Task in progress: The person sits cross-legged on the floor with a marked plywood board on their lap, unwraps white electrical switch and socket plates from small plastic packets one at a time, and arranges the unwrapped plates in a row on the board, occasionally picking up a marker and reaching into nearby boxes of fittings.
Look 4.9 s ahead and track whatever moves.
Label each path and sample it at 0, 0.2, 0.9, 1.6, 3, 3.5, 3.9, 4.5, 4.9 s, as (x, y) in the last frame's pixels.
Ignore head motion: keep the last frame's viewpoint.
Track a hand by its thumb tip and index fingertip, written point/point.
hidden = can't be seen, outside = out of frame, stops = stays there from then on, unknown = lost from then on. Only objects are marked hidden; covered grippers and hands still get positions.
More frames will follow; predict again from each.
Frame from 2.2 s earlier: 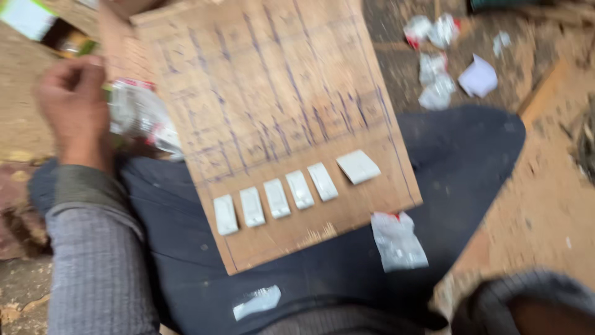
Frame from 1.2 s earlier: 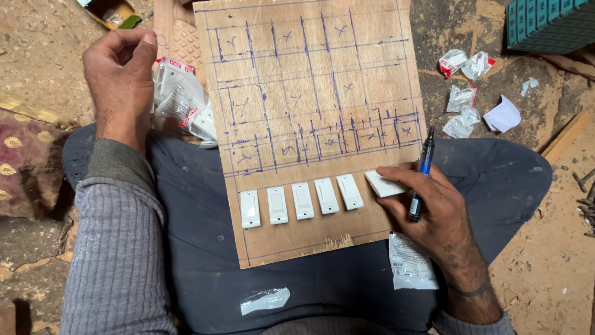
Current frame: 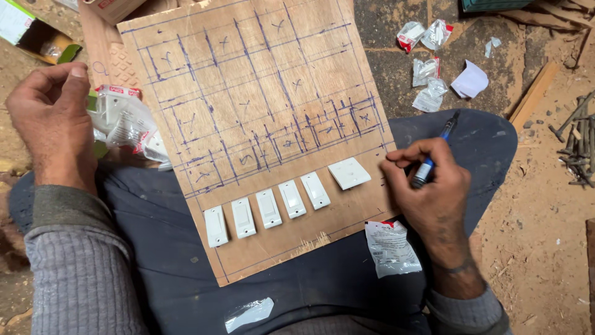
blue and black marker: (435, 152) (425, 148) (448, 144) (432, 150) (440, 152) (436, 153) (449, 157) (433, 184) (424, 200)
square white socket plate: (350, 173) (350, 173) (350, 173) (387, 159) stops
left hand: (80, 68)/(81, 68) (81, 69)/(81, 68) (81, 66)/(81, 65) (82, 66)/(83, 67) (74, 72)/(73, 70) (76, 70)/(75, 70) (75, 68)/(74, 69) (69, 68)/(69, 67) (68, 65)/(69, 66)
right hand: (385, 160)/(407, 153) (373, 157)/(399, 152) (410, 152)/(423, 148) (384, 174)/(404, 161) (366, 182)/(413, 158) (373, 174)/(410, 161) (374, 184)/(418, 165) (401, 278)/(433, 273) (409, 255)/(425, 254)

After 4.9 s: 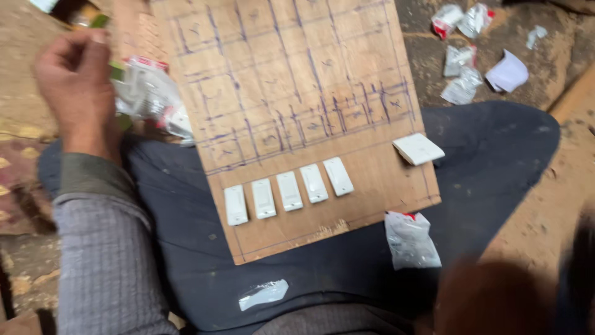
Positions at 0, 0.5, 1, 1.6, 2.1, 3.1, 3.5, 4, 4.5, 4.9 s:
blue and black marker: (453, 195) (438, 215) (486, 205) (405, 198) (542, 137) hidden hidden (456, 179) (222, 222) (204, 217)
left hand: (95, 32)/(97, 35) (102, 37)/(99, 34) (100, 37)/(100, 40) (97, 33)/(102, 40) (92, 40)/(94, 37) (156, 74)/(128, 48) (127, 59)/(97, 33) (127, 50)/(120, 38) (121, 56)/(114, 50) (117, 53)/(113, 42)
right hand: (436, 250)/(454, 250) (386, 214)/(398, 216) (420, 194)/(437, 200) (347, 217)/(363, 203) (486, 139)/(496, 140) (443, 62)/(439, 30) (442, 34)/(450, 9) (391, 190)/(392, 190) (235, 241)/(222, 229) (223, 241)/(212, 230)

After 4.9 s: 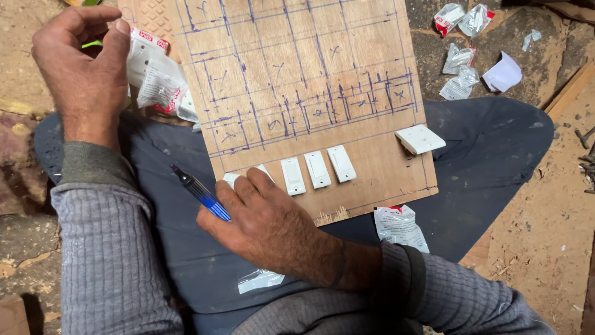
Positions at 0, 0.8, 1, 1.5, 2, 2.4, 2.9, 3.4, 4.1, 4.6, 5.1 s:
blue and black marker: (206, 198) (491, 252) (506, 214) (494, 208) (494, 130) (548, 153) (519, 157) (500, 175) (466, 178) (481, 183) (470, 140)
square white socket plate: (420, 140) (420, 140) (420, 140) (420, 140) (425, 137) (455, 131) (418, 156) (419, 153) (416, 150) stops
narrow white switch: (232, 183) (407, 206) (430, 178) (416, 179) (416, 179) (416, 179) (416, 179) (416, 179) (404, 184) stops
left hand: (120, 28)/(117, 16) (108, 31)/(103, 21) (109, 32)/(113, 21) (111, 36)/(110, 21) (106, 43)/(110, 34) (348, 128)/(390, 100) (399, 167)/(418, 151) (399, 170)/(444, 137) (410, 210)/(390, 181) (404, 200)/(398, 176) (407, 198)/(401, 177)
right hand: (225, 223)/(214, 211) (416, 223)/(417, 216) (444, 205)/(447, 200) (439, 203)/(441, 198) (418, 165)/(441, 139) (482, 145)/(503, 139) (466, 151)/(484, 144) (443, 180)/(457, 176) (415, 193)/(431, 191) (414, 199)/(437, 190) (419, 166)/(433, 147)

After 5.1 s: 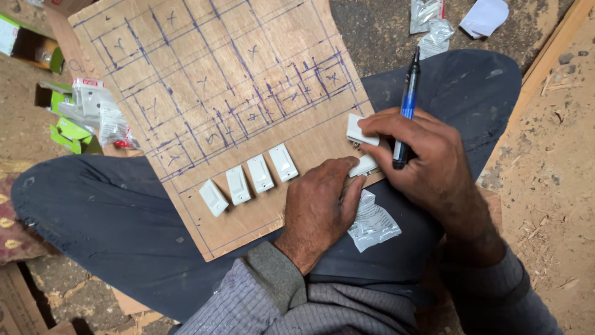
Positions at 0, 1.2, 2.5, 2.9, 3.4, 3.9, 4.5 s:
blue and black marker: (407, 109) (402, 105) (318, 7) (398, 39) outside (302, 81) (375, 201)
square white socket plate: (363, 130) (366, 124) (300, 72) (366, 92) (235, 60) hidden hidden
narrow white switch: (363, 166) (368, 166) (98, 147) (98, 148) (101, 123) (81, 116) (194, 225)
left hand: (364, 182)/(354, 161) (362, 187)/(356, 175) (66, 118)/(81, 119) (70, 113)/(84, 111) (68, 111)/(67, 94) (82, 122)/(61, 93) (166, 209)/(195, 152)
right hand: (363, 148)/(370, 125) (365, 147)/(362, 116) (293, 83)/(284, 42) (355, 93)/(367, 59) (237, 79)/(231, 43) outside (303, 241)/(326, 208)

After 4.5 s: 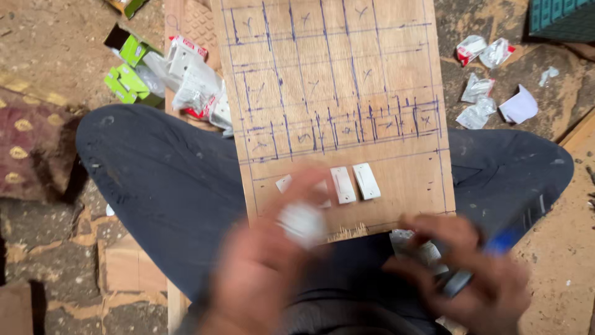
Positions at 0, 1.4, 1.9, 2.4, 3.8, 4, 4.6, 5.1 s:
blue and black marker: (493, 248) (340, 222) (403, 193) (316, 180) (364, 173) (353, 168) (360, 165) (380, 162)
narrow white switch: (302, 224) (273, 218) (267, 195) stops
left hand: (294, 202)/(321, 154) (284, 247)/(265, 214) (282, 215)/(267, 190) (274, 216)/(264, 187) (276, 213)/(263, 175) (270, 209)/(266, 176) (260, 207)/(266, 178) (280, 215)/(265, 172)
right hand: (393, 266)/(432, 242) (304, 250)/(299, 233) (338, 212)/(356, 204) (310, 220)/(299, 203) (326, 219)/(322, 177) (325, 214)/(315, 175) (331, 209)/(322, 170) (348, 208)/(341, 171)

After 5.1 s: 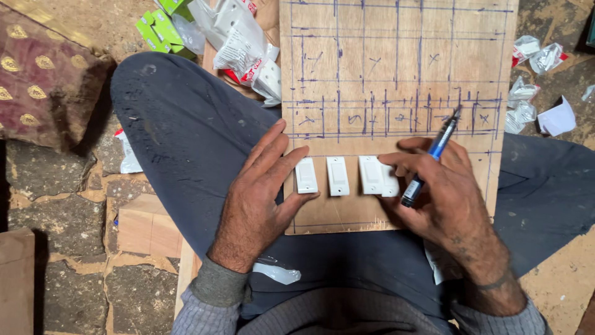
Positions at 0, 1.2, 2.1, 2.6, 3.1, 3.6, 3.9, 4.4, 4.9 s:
blue and black marker: (432, 155) (486, 168) (462, 161) (467, 156) (548, 171) (437, 153) (437, 151) (474, 155) (465, 153)
narrow white switch: hidden (421, 178) (416, 175) (416, 175) (416, 173) (415, 174) (415, 175) (414, 175) (410, 174)
left hand: (313, 197)/(305, 150) (307, 202)/(289, 143) (304, 198)/(286, 145) (304, 206)/(286, 145) (262, 193)/(234, 145) (270, 188)/(250, 151) (271, 187)/(251, 152) (268, 188)/(249, 153) (266, 187)/(247, 152)
right hand: (385, 199)/(388, 160) (412, 205)/(449, 177) (422, 192)/(440, 174) (418, 193)/(442, 171) (478, 179)/(511, 169) (390, 192)/(399, 157) (391, 189)/(408, 164) (409, 198)/(444, 164) (406, 189)/(436, 166)

